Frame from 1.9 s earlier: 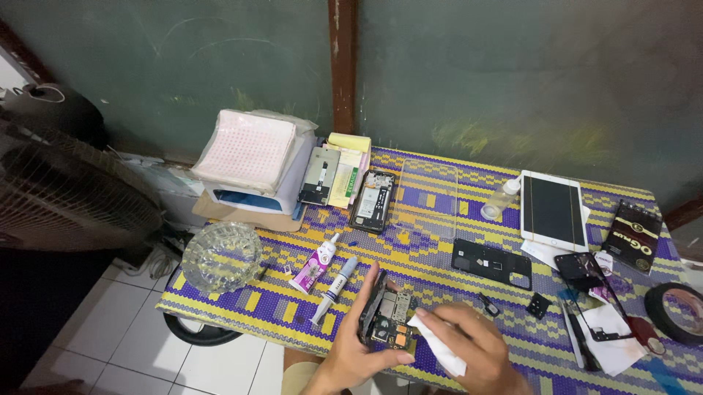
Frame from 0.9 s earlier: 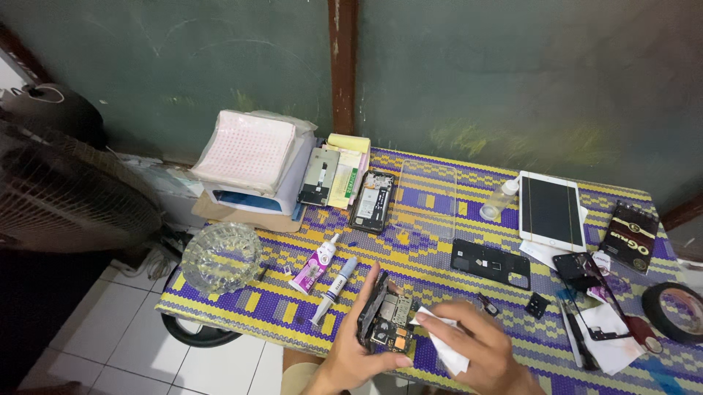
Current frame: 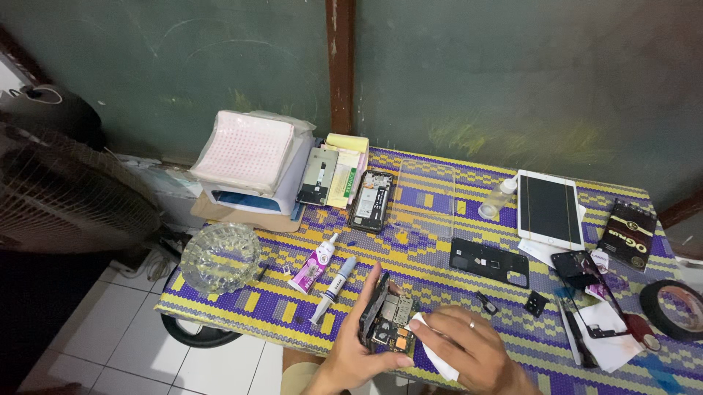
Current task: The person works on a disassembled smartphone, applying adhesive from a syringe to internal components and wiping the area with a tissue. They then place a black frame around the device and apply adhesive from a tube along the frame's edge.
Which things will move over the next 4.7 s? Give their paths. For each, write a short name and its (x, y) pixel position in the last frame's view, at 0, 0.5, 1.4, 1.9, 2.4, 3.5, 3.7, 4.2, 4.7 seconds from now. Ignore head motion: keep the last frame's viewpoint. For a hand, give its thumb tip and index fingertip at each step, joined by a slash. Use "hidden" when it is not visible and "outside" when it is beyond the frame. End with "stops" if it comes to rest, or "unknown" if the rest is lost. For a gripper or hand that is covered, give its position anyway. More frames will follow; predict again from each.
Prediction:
opened smartphone with black battery: (380, 316) (378, 317) (345, 319) (383, 331) (404, 338) stops
white tissue: (436, 353) (434, 353) (320, 223) (325, 225) stops
left hand: (410, 360)/(375, 270) (408, 360)/(371, 273) (374, 358)/(342, 277) (380, 357)/(408, 312) (385, 348)/(432, 330) (400, 311)/(407, 282) (396, 309)/(411, 286) (389, 306)/(413, 290) (388, 307)/(412, 299)
right hand: (432, 357)/(416, 330) (424, 355)/(413, 333) (346, 246)/(336, 236) (425, 329)/(416, 320) (425, 307)/(423, 301) (428, 303)/(439, 310) stops

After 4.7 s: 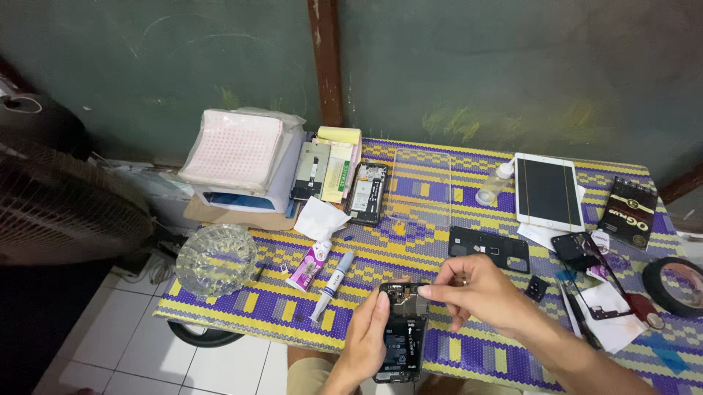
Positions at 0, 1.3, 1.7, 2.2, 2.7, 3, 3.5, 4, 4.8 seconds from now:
opened smartphone with black battery: (401, 331) (403, 327) (406, 319) (408, 311) (408, 311) (406, 309) (405, 310) (410, 317) (406, 320)
left hand: (384, 301)/(409, 291) (412, 304)/(406, 274) (417, 296)/(414, 265) (417, 290)/(414, 260) (416, 288)/(413, 260) (412, 284)/(409, 257) (411, 286)/(407, 258) (422, 296)/(413, 260) (424, 298)/(422, 267)
right hand: (421, 296)/(439, 303) (411, 287)/(409, 285) (414, 280)/(410, 277) (431, 290)/(421, 284) (432, 292)/(421, 290) (431, 299)/(422, 283) (429, 296)/(421, 281) (415, 279)/(412, 273) (407, 278)/(401, 274)

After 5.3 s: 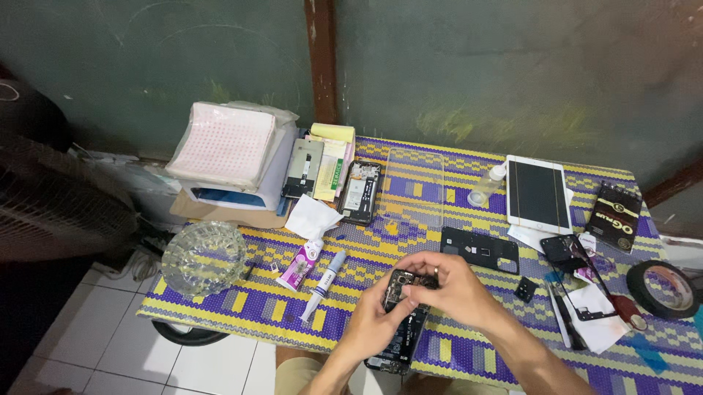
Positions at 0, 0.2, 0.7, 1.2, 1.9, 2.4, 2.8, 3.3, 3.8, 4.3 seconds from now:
opened smartphone with black battery: (401, 321) (401, 322) (401, 321) (402, 321) (397, 322) (316, 343) (311, 347) (328, 358) (361, 350) (379, 353)
grey adhesive syringe: (324, 284) (324, 284) (324, 284) (324, 284) (324, 284) (325, 273) (317, 285) (319, 301) (361, 293) (385, 296)
small blue syringe cap: (339, 237) (339, 237) (339, 237) (339, 237) (339, 237) hidden hidden hidden (374, 255) (397, 262)
left hand: (419, 301)/(419, 273) (418, 301)/(419, 274) (418, 298)/(417, 265) (418, 298)/(421, 272) (412, 298)/(414, 279) (331, 315)/(322, 287) (337, 325)/(338, 316) (344, 347)/(351, 324) (380, 343)/(387, 317) (401, 345)/(409, 318)
right hand: (407, 295)/(396, 275) (403, 294)/(395, 276) (406, 291)/(397, 276) (405, 296)/(396, 270) (399, 296)/(391, 269) (344, 272)/(330, 271) (334, 282)/(315, 273) (335, 245)/(332, 245) (381, 258)/(371, 258) (402, 266)/(390, 263)

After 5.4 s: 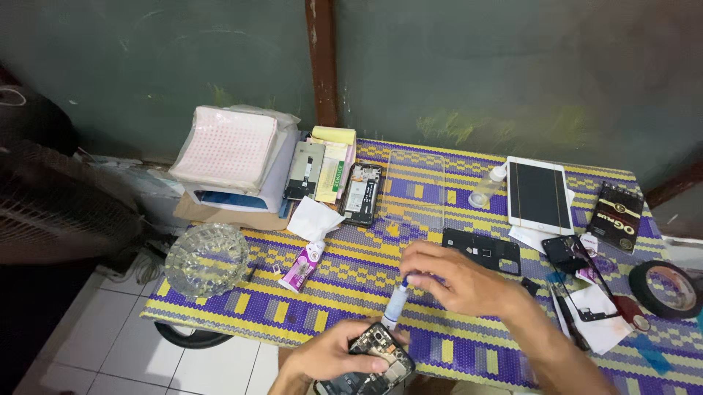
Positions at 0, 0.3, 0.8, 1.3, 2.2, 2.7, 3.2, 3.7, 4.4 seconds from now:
opened smartphone with black battery: (360, 373) (352, 371) (354, 369) (299, 359) (265, 367) (365, 316) (422, 311) stops
grey adhesive syringe: (392, 311) (388, 321) (383, 310) (338, 279) (269, 249) (275, 253) stops
small blue syringe cap: (405, 282) (402, 290) hidden hidden (292, 223) (300, 225) stops
left hand: (387, 371)/(403, 351) (367, 375)/(391, 357) (381, 368)/(399, 342) (314, 341)/(324, 323) (260, 339)/(263, 314) (369, 293)/(369, 279) (424, 288)/(431, 282) (428, 288)/(435, 280) (435, 291)/(441, 284)
right hand: (411, 284)/(404, 282) (410, 287)/(401, 295) (391, 288)/(410, 295) (361, 242)/(373, 258) (295, 209)/(308, 221) (395, 303)/(387, 291) (445, 301)/(435, 297) (437, 309)/(438, 303) (441, 307)/(447, 312)

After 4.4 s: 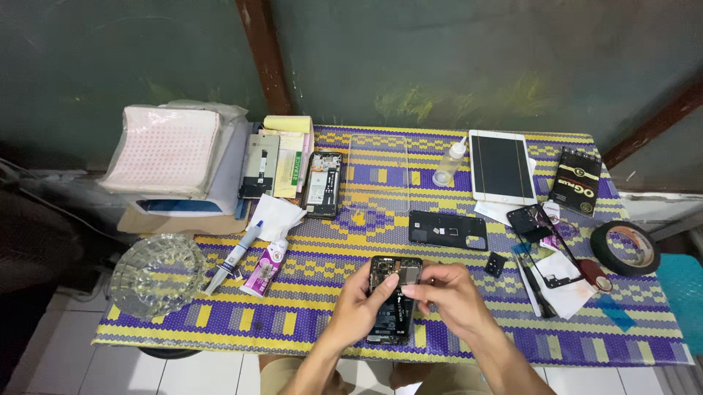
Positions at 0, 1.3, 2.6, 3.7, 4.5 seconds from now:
opened smartphone with black battery: (392, 302) (442, 297) (384, 280) (372, 255) (359, 292)
left hand: (397, 282)/(404, 273) (446, 288)/(455, 276) (392, 258)/(391, 256) (362, 242)/(352, 226) (346, 304)/(338, 285)
right hand: (407, 295)/(413, 299) (448, 294)/(458, 296) (390, 268)/(394, 266) (403, 288)/(408, 262) (449, 282)/(455, 274)

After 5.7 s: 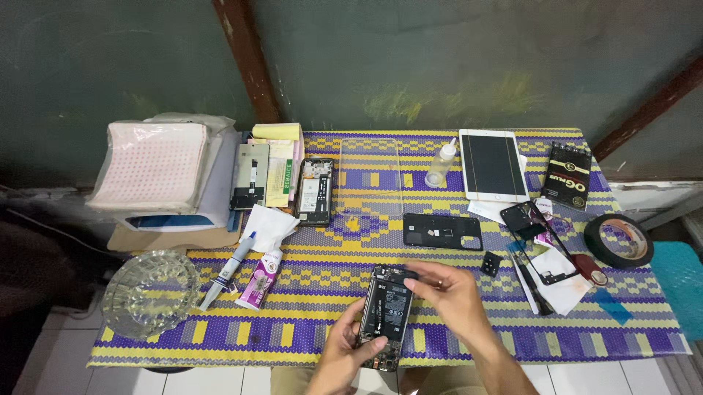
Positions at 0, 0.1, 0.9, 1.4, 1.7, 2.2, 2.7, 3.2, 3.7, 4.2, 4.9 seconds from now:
opened smartphone with black battery: (387, 316) (388, 320) (394, 320) (392, 319) (393, 321) (393, 321) (393, 322) (388, 321) (388, 318) (381, 315) (384, 294)
small black phone speaker module: (409, 273) (407, 277) (411, 283) (410, 282) (409, 283) (411, 283) (410, 284) (408, 282) (413, 281) (411, 280) (427, 277)
left hand: (387, 344)/(370, 304) (389, 344)/(377, 308) (393, 294)/(393, 298) (402, 301)/(397, 296) (401, 300)/(396, 300) (401, 298)/(397, 302) (396, 292)/(395, 301) (395, 287)/(395, 298) (400, 286)/(395, 298) (398, 280)/(400, 289) (350, 240)/(391, 260)
right hand: (409, 291)/(408, 268) (407, 294)/(406, 276) (415, 293)/(413, 286) (418, 297)/(416, 292) (417, 293)/(417, 289) (412, 294)/(415, 291) (416, 292)/(411, 282) (420, 293)/(414, 277) (424, 294)/(420, 279) (424, 297)/(415, 278) (427, 293)/(420, 287)

